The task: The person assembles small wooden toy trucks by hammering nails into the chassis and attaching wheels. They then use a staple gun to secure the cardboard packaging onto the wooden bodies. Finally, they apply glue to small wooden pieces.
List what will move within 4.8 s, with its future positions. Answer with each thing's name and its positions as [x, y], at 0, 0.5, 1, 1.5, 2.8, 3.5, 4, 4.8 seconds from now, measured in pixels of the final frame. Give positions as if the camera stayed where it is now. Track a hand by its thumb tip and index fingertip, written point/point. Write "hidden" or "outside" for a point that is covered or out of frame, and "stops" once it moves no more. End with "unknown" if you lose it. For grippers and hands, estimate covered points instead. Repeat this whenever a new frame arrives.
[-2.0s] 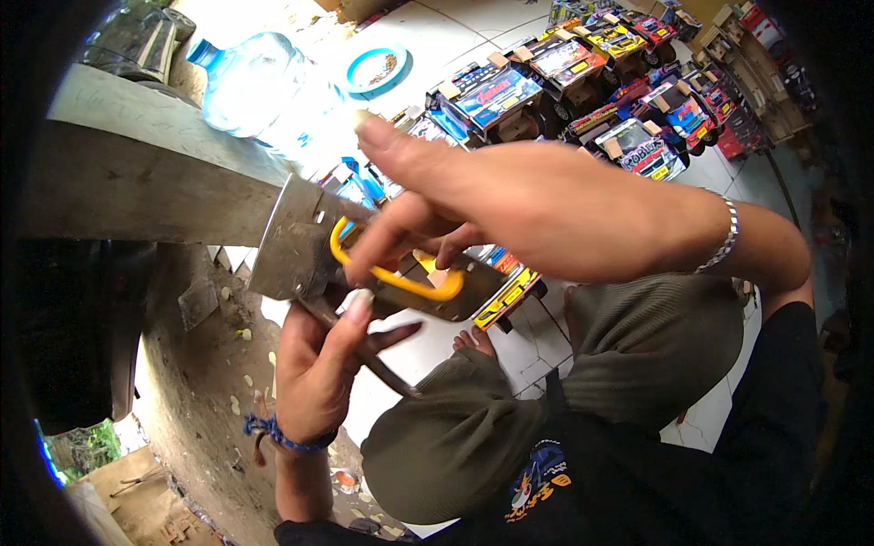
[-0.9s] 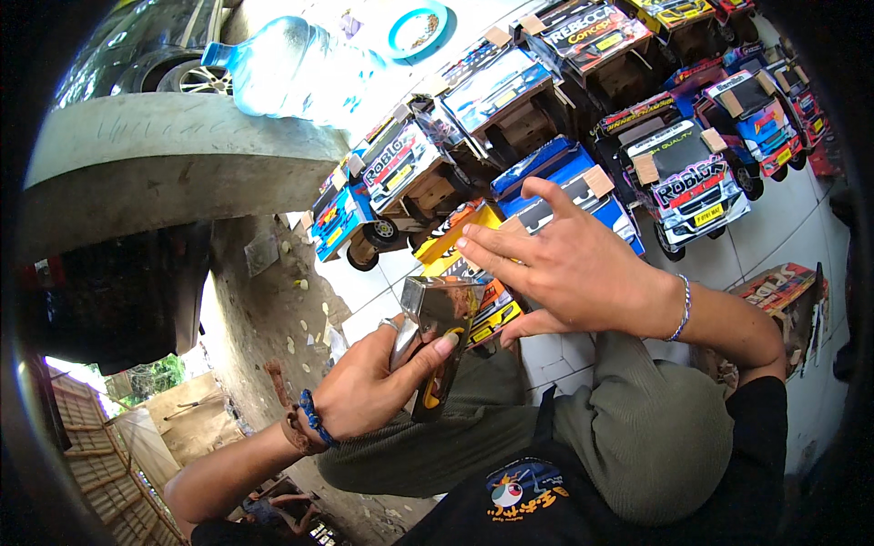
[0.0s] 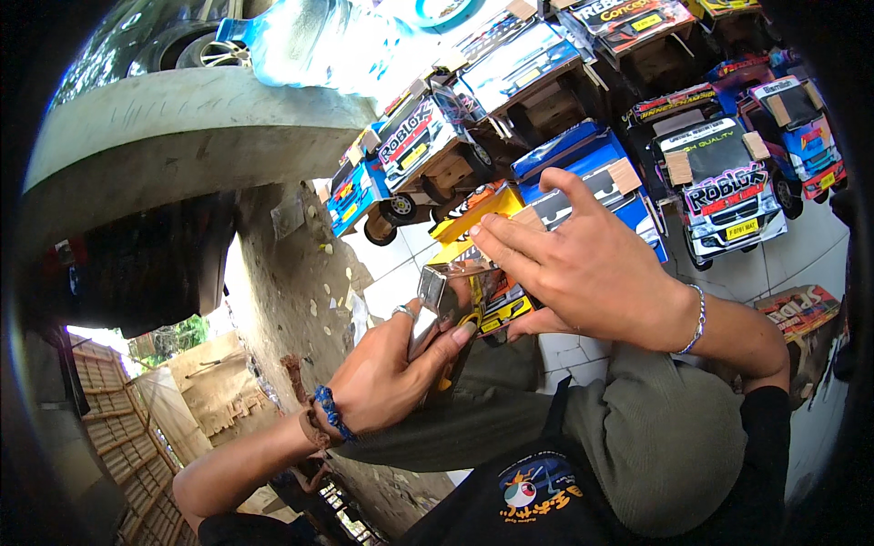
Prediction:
metal staple gun with yellow grip: [451, 308] [455, 306] [464, 296] [477, 285] [574, 236] [574, 232] [580, 221] [481, 298]
left hand: [464, 333]/[432, 335] [473, 329]/[444, 328] [489, 318]/[466, 313] [497, 308]/[465, 318] [583, 284]/[551, 258] [607, 274]/[551, 275] [608, 258]/[544, 262] [485, 346]/[460, 306]
right hand: [523, 328]/[491, 238] [528, 323]/[491, 235] [525, 321]/[494, 232] [529, 321]/[491, 230] [630, 284]/[610, 155] [632, 279]/[614, 159] [635, 268]/[625, 158] [592, 307]/[520, 192]

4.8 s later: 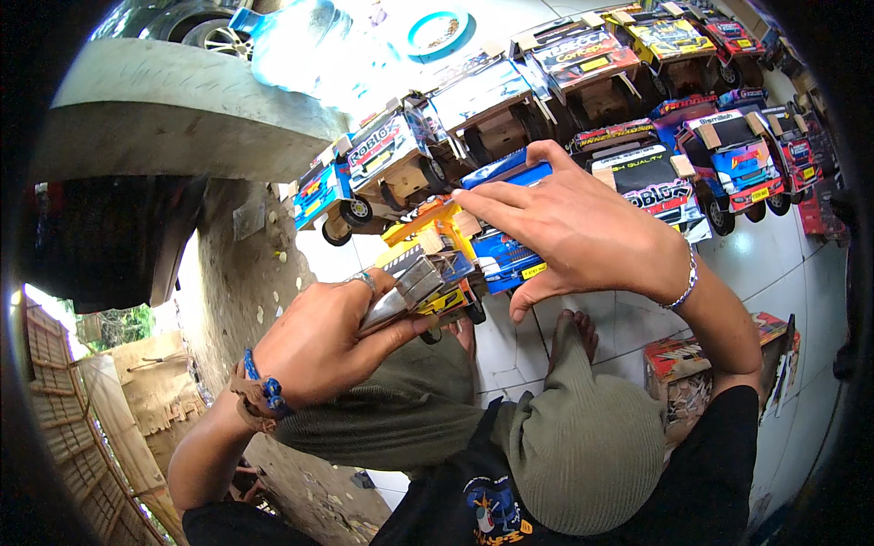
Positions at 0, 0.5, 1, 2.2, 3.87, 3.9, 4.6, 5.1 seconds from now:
metal staple gun with yellow grip: [421, 287] [440, 266] [456, 261] [453, 260] [629, 177] [628, 177] [633, 176] [628, 166]
left hand: [421, 328]/[402, 295] [439, 300]/[417, 273] [426, 291]/[409, 257] [440, 286]/[392, 255] [647, 203]/[557, 189] [647, 202]/[557, 190] [656, 202]/[584, 202] [644, 201]/[590, 192]
right hand: [524, 308]/[466, 198] [513, 303]/[459, 207] [513, 307]/[464, 215] [510, 303]/[464, 220] [658, 267]/[668, 166] [657, 266]/[668, 166] stops

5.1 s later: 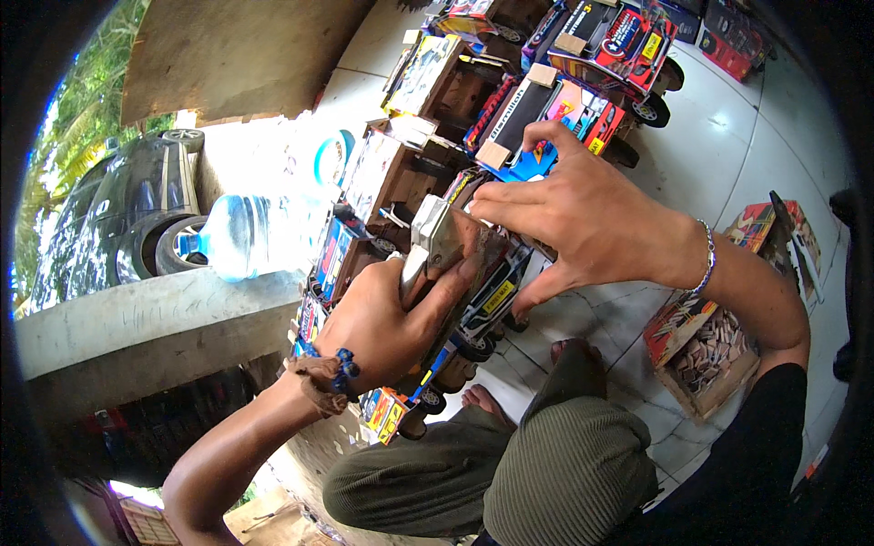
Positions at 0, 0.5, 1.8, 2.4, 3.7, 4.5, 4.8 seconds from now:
metal staple gun with yellow grip: [444, 248] [449, 249] [399, 317] [406, 311] [411, 301] [279, 356] [254, 364]
red printed box of small wooden pieces: [710, 332] [710, 332] [710, 332] [710, 332] [710, 332] [710, 332] [735, 299]
left hand: [464, 277]/[435, 288] [466, 288]/[421, 302] [401, 361]/[378, 337] [405, 350]/[373, 333] [426, 337]/[378, 331] [279, 395]/[283, 371] [232, 385]/[266, 356]
right hand: [528, 306]/[479, 210] [530, 298]/[483, 197] [500, 324]/[433, 272] [504, 318]/[444, 279] [498, 329]/[444, 289] [644, 346]/[650, 306] [674, 368]/[673, 341]

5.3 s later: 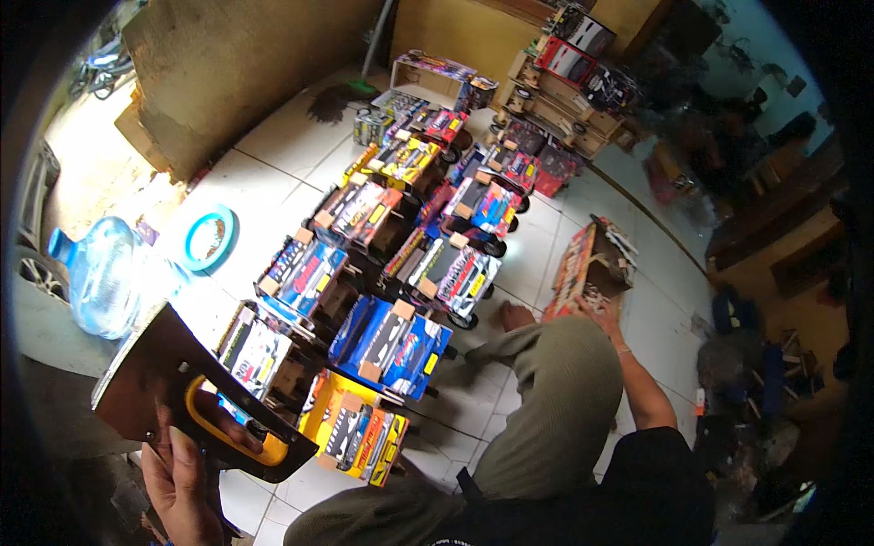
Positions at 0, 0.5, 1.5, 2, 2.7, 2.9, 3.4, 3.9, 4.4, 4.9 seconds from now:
metal staple gun with yellow grip: [188, 399] [333, 276] [474, 206] [472, 212] [479, 210] [474, 217] [485, 200] [459, 235] stops
red printed box of small wooden pieces: [591, 273] [593, 247] stops
left hand: [161, 421]/[174, 383] [350, 308]/[324, 290] [499, 214]/[465, 212] [497, 221]/[467, 224] [502, 217]/[473, 220] [495, 224]/[469, 227] [500, 226]/[476, 236] [495, 249]/[461, 255] [476, 253]/[446, 242] [470, 244]/[440, 241]
right hand: [575, 332]/[571, 309] [543, 249]/[550, 203] [509, 232]/[466, 185] [508, 230]/[468, 184] [513, 231]/[471, 185] [515, 231]/[472, 182] [512, 223]/[475, 172] [525, 242]/[459, 199] [508, 248]/[456, 208] [499, 244]/[461, 213]

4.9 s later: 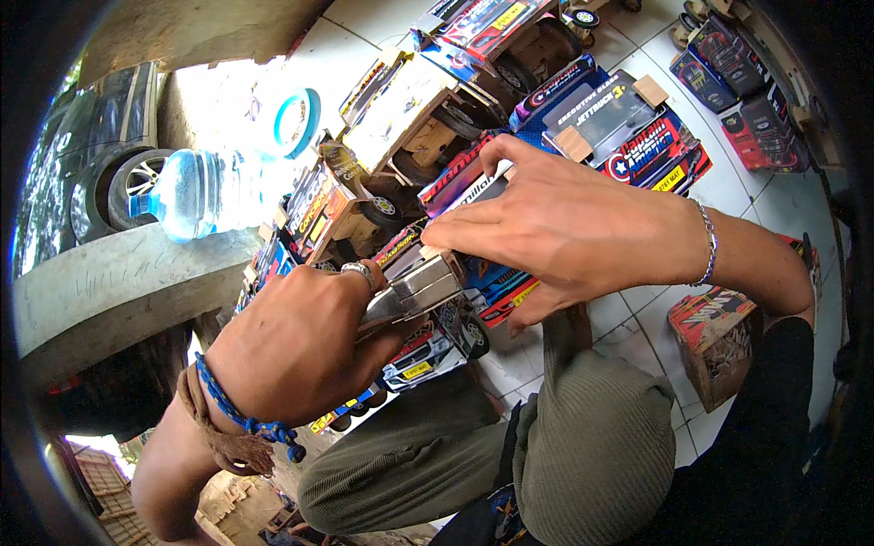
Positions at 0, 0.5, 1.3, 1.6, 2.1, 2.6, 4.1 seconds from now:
metal staple gun with yellow grip: [421, 289] [427, 276] [416, 271] [397, 305] [574, 133] [610, 111] [527, 91]
left hand: [398, 337]/[371, 305] [428, 323]/[379, 304] [429, 313]/[360, 305] [377, 345]/[339, 309] [588, 192]/[496, 174] [633, 156]/[545, 163] [552, 161]/[438, 155]
right hand: [513, 311]/[439, 254] [523, 310]/[438, 244] [518, 308]/[434, 244] [517, 317]/[415, 223] [673, 231]/[629, 62] [659, 221]/[628, 83] [659, 221]/[597, 72]

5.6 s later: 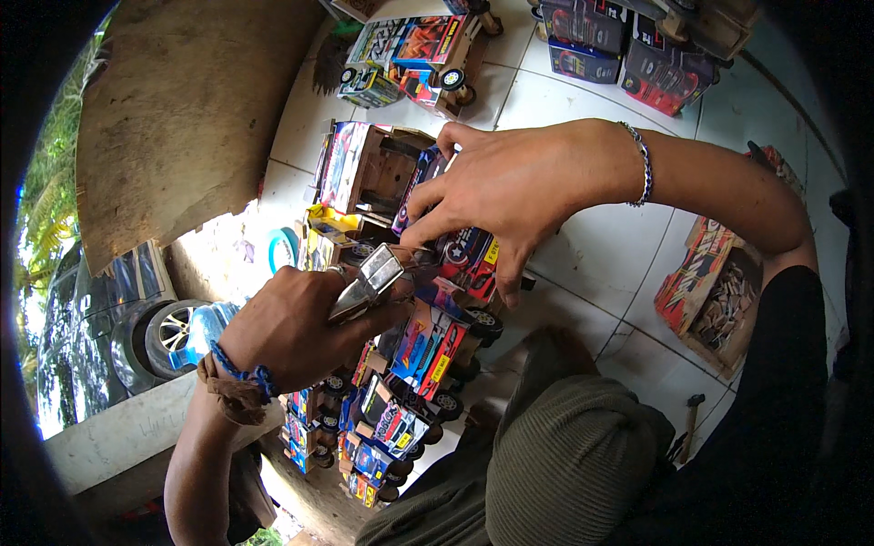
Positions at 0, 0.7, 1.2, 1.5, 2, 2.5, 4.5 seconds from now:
metal staple gun with yellow grip: [374, 280] [385, 269] [394, 260] [403, 282] [290, 169] [311, 165] [289, 214]
left hand: [400, 315]/[356, 307] [405, 311]/[360, 307] [416, 303]/[373, 303] [413, 322]/[371, 296] [310, 200]/[276, 222] [322, 181]/[301, 212] [302, 241]/[273, 251]
right hand: [517, 293]/[418, 251] [515, 294]/[426, 249] [521, 295]/[424, 248] [535, 292]/[417, 233] [399, 163]/[331, 118] [400, 165]/[343, 124] [411, 183]/[323, 142]

